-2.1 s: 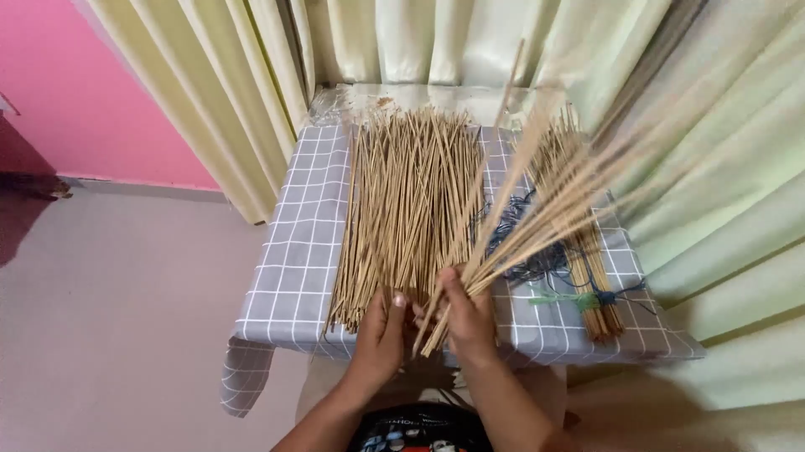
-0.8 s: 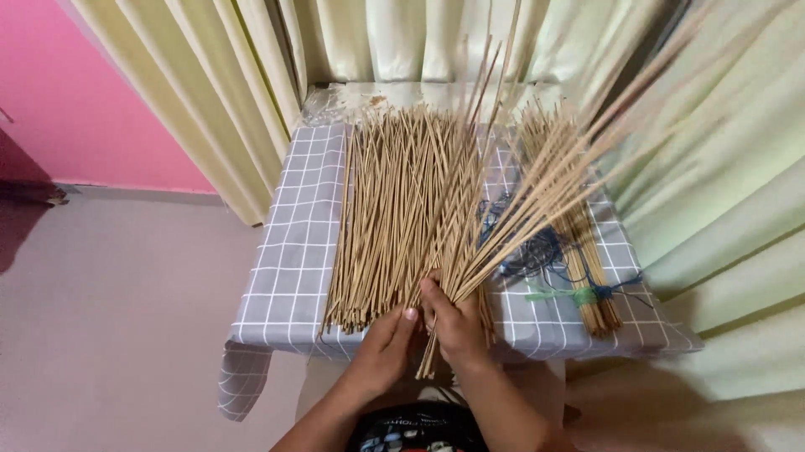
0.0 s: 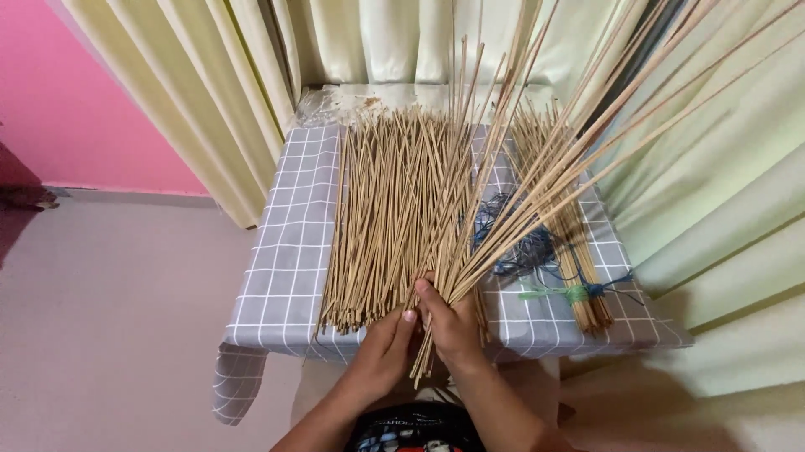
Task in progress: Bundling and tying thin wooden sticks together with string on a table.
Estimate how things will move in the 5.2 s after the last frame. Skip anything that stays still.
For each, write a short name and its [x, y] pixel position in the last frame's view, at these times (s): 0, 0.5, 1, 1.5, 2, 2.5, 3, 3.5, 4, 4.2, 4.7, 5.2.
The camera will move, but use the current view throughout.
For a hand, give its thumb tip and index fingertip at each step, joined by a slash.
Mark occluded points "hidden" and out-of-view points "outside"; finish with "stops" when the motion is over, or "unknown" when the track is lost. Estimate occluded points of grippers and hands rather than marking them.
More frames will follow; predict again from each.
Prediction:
bunch of thin wooden sticks: [528, 195] [563, 196] [560, 206] [670, 199] [621, 145] [650, 165] [646, 181] [646, 150] [516, 101] [516, 144] [509, 133] [533, 124]
small bunch of thin wooden sticks: hidden hidden hidden hidden hidden [337, 252] [322, 235] [305, 203] [350, 142] [379, 170] [387, 168] [424, 175]
left hand: [412, 314]/[421, 336] [406, 308]/[416, 334] [447, 337]/[444, 329] [422, 342]/[406, 337] [349, 268]/[333, 258] [342, 260]/[339, 260] [323, 247]/[323, 250] [303, 242]/[314, 252] [377, 200]/[387, 205] [397, 215]/[412, 208] [401, 229]/[418, 231] [418, 266]/[429, 268]
right hand: [420, 281]/[424, 281] [438, 274]/[437, 258] [445, 274]/[443, 274] [555, 245]/[556, 282] [517, 263]/[510, 308] [520, 270]/[525, 302] [520, 270]/[521, 302] [526, 262]/[527, 295] [425, 276]/[412, 273] [412, 293]/[407, 294] [432, 271]/[430, 271] [424, 260]/[424, 251]

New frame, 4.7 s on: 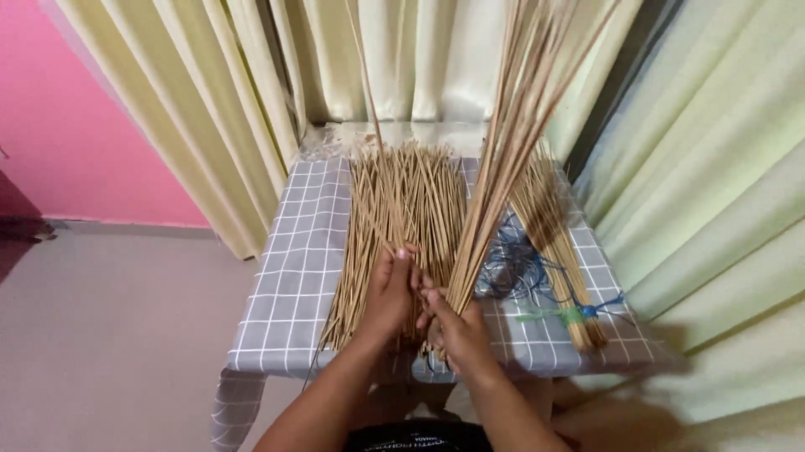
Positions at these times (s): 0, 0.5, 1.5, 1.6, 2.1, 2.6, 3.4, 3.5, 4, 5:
bunch of thin wooden sticks: [501, 163] [522, 155] [530, 178] [528, 179] [550, 162] [593, 174] [607, 167] [650, 199] [567, 173] [609, 190]
small bunch of thin wooden sticks: [390, 195] [424, 201] [447, 216] hidden hidden hidden hidden hidden hidden hidden
left hand: [403, 251]/[419, 253] [420, 285]/[430, 288] [419, 300]/[426, 300] [413, 299]/[423, 306] [423, 312]/[435, 320] [436, 325]/[437, 310] [455, 347]/[441, 317] [410, 334]/[397, 307] [341, 306]/[340, 305] [314, 283]/[320, 281]
right hand: [432, 292]/[430, 293] [424, 281]/[424, 273] [425, 287]/[422, 276] [429, 284]/[421, 282] [432, 283]/[424, 283] [445, 279]/[436, 265] [496, 274]/[499, 309] [536, 260]/[541, 299] [493, 291]/[501, 326] [500, 294]/[506, 325]

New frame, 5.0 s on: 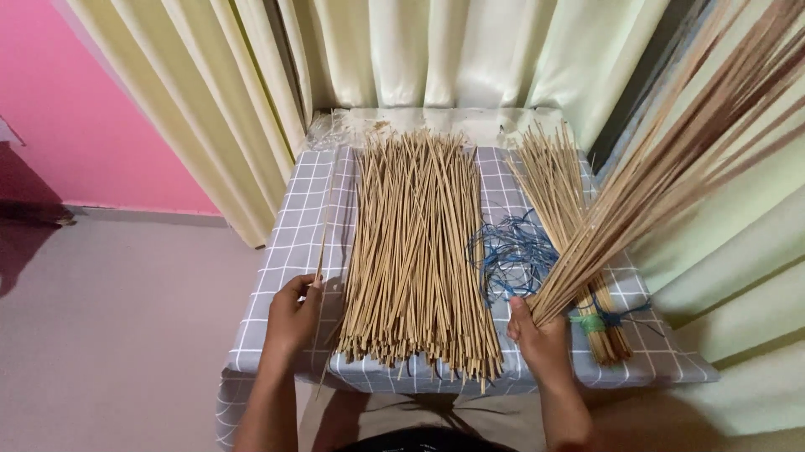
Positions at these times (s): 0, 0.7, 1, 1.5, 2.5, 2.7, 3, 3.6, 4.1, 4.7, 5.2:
bunch of thin wooden sticks: [642, 188] [549, 171] [564, 187] [557, 205] [592, 202] [630, 213] [691, 224] [676, 199] [701, 191] [601, 171] [612, 160]
thin wooden stick: [322, 251] [465, 171] [509, 218] [484, 245] hidden hidden hidden hidden hidden hidden hidden
left hand: [316, 282]/[323, 279] [430, 332]/[439, 312] [427, 332]/[440, 311] [422, 336]/[429, 318] [474, 398]/[458, 389] [461, 408]/[445, 386] [417, 376]/[411, 379] [419, 375]/[413, 374] [165, 292]/[227, 237] [359, 272]/[350, 272] [339, 267]/[338, 256]
right hand: [514, 299]/[520, 333] [437, 309]/[421, 298] [443, 307]/[428, 314] [458, 302]/[442, 314] [490, 315]/[488, 349] [519, 303]/[522, 334] [565, 280]/[571, 317] [524, 312]/[525, 346] [575, 279]/[569, 314] [523, 290]/[524, 325] [523, 289]/[523, 322]

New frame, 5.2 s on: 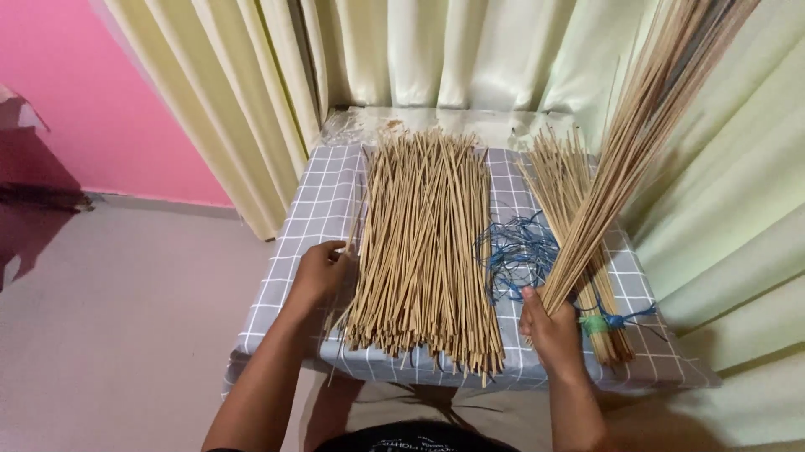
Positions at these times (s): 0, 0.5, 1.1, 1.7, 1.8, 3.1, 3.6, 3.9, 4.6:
bunch of thin wooden sticks: [623, 163] [619, 171] [559, 178] [642, 203] [671, 205] [526, 230] [687, 232] [619, 195] [643, 184]
thin wooden stick: [350, 239] [328, 238] [500, 226] [512, 253] hidden hidden hidden hidden hidden
left hand: [349, 258]/[349, 247] [323, 252]/[323, 244] [439, 333]/[444, 328] [403, 318]/[407, 317] [396, 320]/[404, 315] [441, 345]/[442, 334] [341, 287]/[340, 286] [360, 282]/[352, 286] [320, 267]/[329, 267]
right hand: [529, 288]/[528, 320] [529, 288]/[530, 320] [445, 315]/[437, 303] [502, 292]/[502, 297] [533, 283]/[537, 284] [433, 372]/[427, 374] [545, 284]/[539, 307] [533, 292]/[527, 313] [536, 289]/[525, 309]

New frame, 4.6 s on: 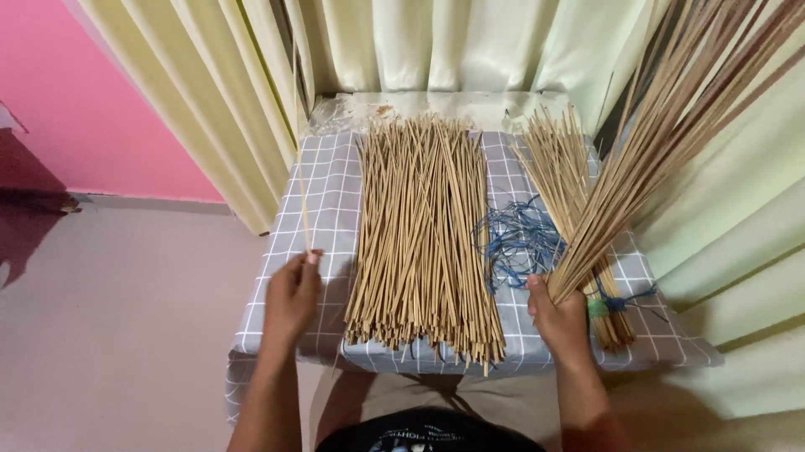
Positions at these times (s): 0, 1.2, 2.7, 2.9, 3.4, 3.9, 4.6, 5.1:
bunch of thin wooden sticks: [642, 163] [625, 136] [597, 138] [594, 156] [652, 231] [661, 200] [549, 142] [247, 187]
left hand: [314, 262]/[324, 261] [452, 252]/[418, 279] [418, 294]/[425, 288] [441, 305]/[446, 298] [443, 305]/[449, 308] [485, 355]/[456, 348] [444, 327]/[430, 333] [381, 228]/[377, 263]
right hand: [535, 275]/[525, 295] [526, 288]/[524, 312] [470, 284]/[459, 268] [445, 285]/[437, 277] [476, 275]/[465, 268] [494, 297]/[494, 310] [509, 286]/[524, 314] [413, 317]/[422, 292]

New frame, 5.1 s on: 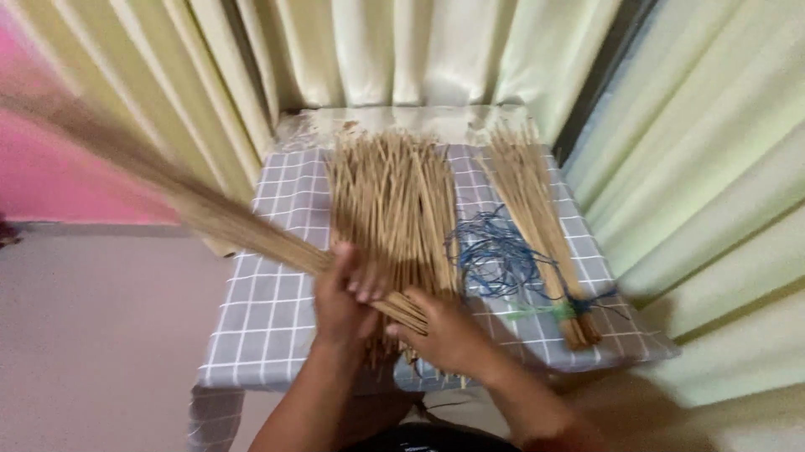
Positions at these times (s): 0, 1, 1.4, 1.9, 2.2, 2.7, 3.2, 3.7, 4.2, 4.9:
bunch of thin wooden sticks: [208, 207] [166, 257] [171, 273] [185, 259] [188, 267] [169, 276] [181, 278] [177, 255] [277, 175] [498, 163]
left hand: [350, 243]/[348, 279] [267, 263]/[289, 287] [264, 250]/[287, 269] [304, 250]/[323, 261] [360, 253]/[373, 268] [272, 250]/[277, 294] [294, 256]/[299, 296] [325, 269]/[330, 315] [386, 297]/[379, 317] [405, 281]/[396, 285]
right hand: [388, 332]/[395, 305] [532, 282]/[520, 274] [517, 284]/[499, 289] [553, 225]/[543, 246] [387, 303]/[369, 252] [482, 246]/[467, 218] [421, 280]/[397, 254] [369, 351]/[386, 342] [375, 365]/[388, 367] [474, 279]/[481, 308]

